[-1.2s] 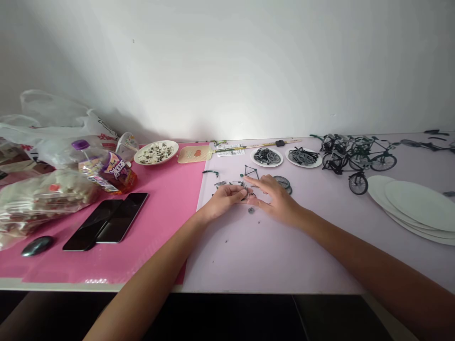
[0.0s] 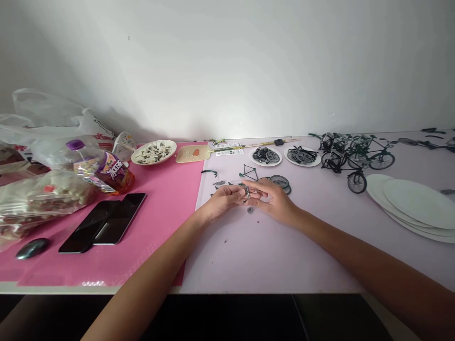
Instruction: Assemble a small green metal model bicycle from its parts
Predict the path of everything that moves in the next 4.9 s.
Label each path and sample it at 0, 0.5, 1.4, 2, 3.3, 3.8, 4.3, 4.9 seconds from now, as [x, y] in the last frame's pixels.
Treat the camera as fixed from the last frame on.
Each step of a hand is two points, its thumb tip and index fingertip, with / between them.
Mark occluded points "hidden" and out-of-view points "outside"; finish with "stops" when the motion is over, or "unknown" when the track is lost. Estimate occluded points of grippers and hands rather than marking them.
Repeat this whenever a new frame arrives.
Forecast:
small metal screwdriver: [260, 194] [259, 194] [265, 215] [265, 197] [268, 186] [268, 184] [268, 184] [254, 185]
tiny screw: [257, 222] [257, 222] [257, 223] [251, 200] hidden hidden hidden hidden
left hand: [250, 192]/[252, 199] [253, 195]/[257, 198] [246, 187]/[245, 192] [248, 187]/[249, 191] [256, 200]/[252, 203] [256, 197]/[249, 205] [255, 195]/[253, 205] [246, 189]/[249, 191]
right hand: [247, 201]/[241, 183] [245, 203]/[240, 183] [259, 223]/[256, 228] [251, 202]/[253, 205] [249, 193]/[255, 195] [250, 193]/[255, 192] [250, 194]/[257, 190] [258, 185]/[247, 182]

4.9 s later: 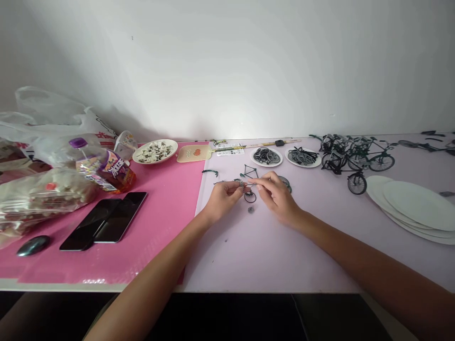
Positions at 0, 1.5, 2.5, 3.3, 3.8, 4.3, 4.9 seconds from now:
right hand: [259, 185]/[248, 182] [257, 185]/[260, 197] [253, 191]/[256, 191] [254, 190]/[258, 194] [255, 189]/[264, 202] [254, 191]/[259, 194] [258, 184]/[264, 198]

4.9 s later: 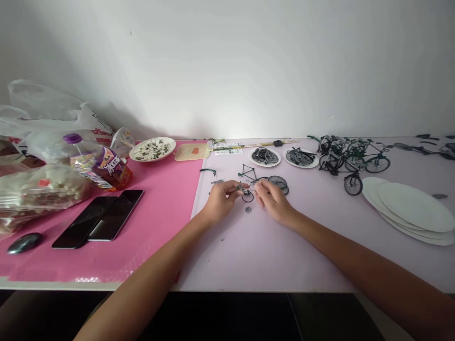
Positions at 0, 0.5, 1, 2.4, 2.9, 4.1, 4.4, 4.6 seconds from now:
left hand: [244, 190]/[247, 189] [239, 190]/[245, 187] [241, 188]/[246, 187] [242, 188]/[246, 186] [242, 190]/[247, 188] [235, 188]/[245, 184] [237, 186]/[245, 185] [238, 185]/[245, 186]
right hand: [255, 184]/[261, 198] [252, 188]/[260, 198] [252, 190]/[256, 194] [251, 189]/[257, 193] [255, 185]/[261, 204] [251, 184]/[252, 205] [250, 187]/[249, 201] [249, 192]/[247, 197]

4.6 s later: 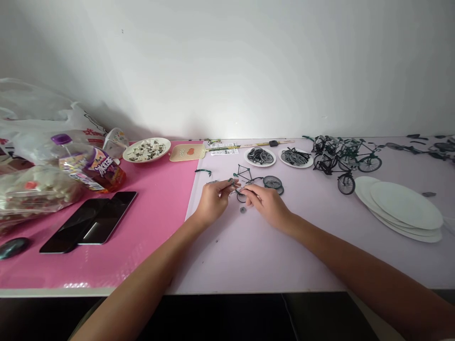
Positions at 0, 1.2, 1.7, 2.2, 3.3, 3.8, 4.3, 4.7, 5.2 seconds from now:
miniature fork and handlebar assembly: [234, 184] [236, 184] [235, 185] [236, 184] [227, 183] [227, 180] [222, 182] [225, 181] [231, 182]
small metal screwdriver: [242, 189] [242, 189] [242, 189] [245, 192] [267, 180] [264, 182] [265, 176] [265, 176] [262, 179]
left hand: [233, 186]/[240, 187] [234, 187]/[244, 186] [236, 188]/[242, 193] [238, 185]/[244, 187] [228, 176]/[230, 184] [236, 182]/[235, 181] [234, 182]/[232, 179] [236, 181]/[233, 178] [238, 186]/[235, 178]
right hand: [244, 192]/[242, 197] [246, 185]/[244, 202] [244, 194]/[245, 201] [245, 186]/[248, 198] [257, 177]/[266, 182] [256, 184]/[262, 186] [252, 182]/[268, 186] [252, 183]/[268, 188] [250, 186]/[267, 191]

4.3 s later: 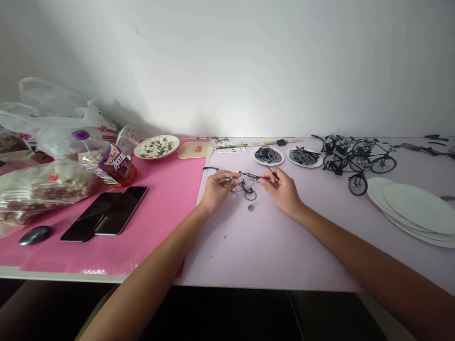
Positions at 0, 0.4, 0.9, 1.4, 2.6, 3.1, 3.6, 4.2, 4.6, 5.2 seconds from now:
small green bicycle frame: [253, 176] [254, 178] [254, 180] [253, 181] [251, 183] [250, 184] [250, 186] [254, 183] [255, 185] [247, 179]
miniature fork and handlebar assembly: [230, 179] [233, 178] [239, 179] [244, 180] [240, 182] [238, 184] [238, 187] [244, 182] [249, 184] [258, 176]
small metal screwdriver: [273, 174] [274, 175] [270, 177] [269, 177] [269, 180] [270, 184] [267, 185] [265, 186] [263, 190] [276, 180]
left hand: [242, 180]/[240, 177] [245, 178]/[241, 176] [247, 183]/[243, 176] [244, 180]/[245, 178] [245, 185]/[241, 183] [244, 189]/[238, 191] [241, 193]/[238, 195] [249, 183]/[247, 188] [251, 184]/[249, 187] [244, 180]/[236, 175]
right hand: [260, 180]/[276, 184] [260, 181]/[277, 187] [258, 184]/[275, 189] [256, 185]/[274, 190] [256, 185]/[274, 192] [253, 189]/[272, 194] unknown

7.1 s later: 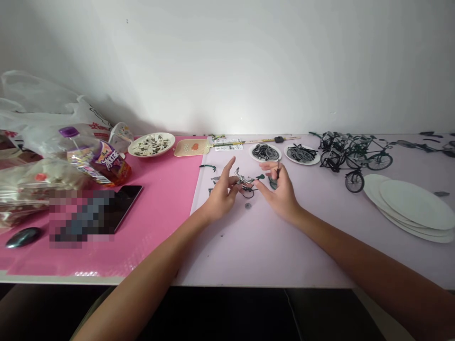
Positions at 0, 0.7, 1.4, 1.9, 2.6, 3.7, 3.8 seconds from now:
small green bicycle frame: [249, 182] [253, 183] [257, 183] [258, 182] [257, 184] [254, 195] [254, 196]
left hand: [242, 186]/[235, 158] [244, 181]/[242, 184] [241, 180]/[235, 177] [240, 181]/[237, 182] [241, 184]/[244, 184] [248, 189]/[248, 192] [247, 188]/[248, 193]
right hand: [256, 182]/[271, 181] [254, 181]/[271, 184] [255, 182]/[273, 187] [256, 182]/[274, 189] [255, 184]/[271, 190] [243, 202]/[266, 197] [243, 202]/[265, 197]

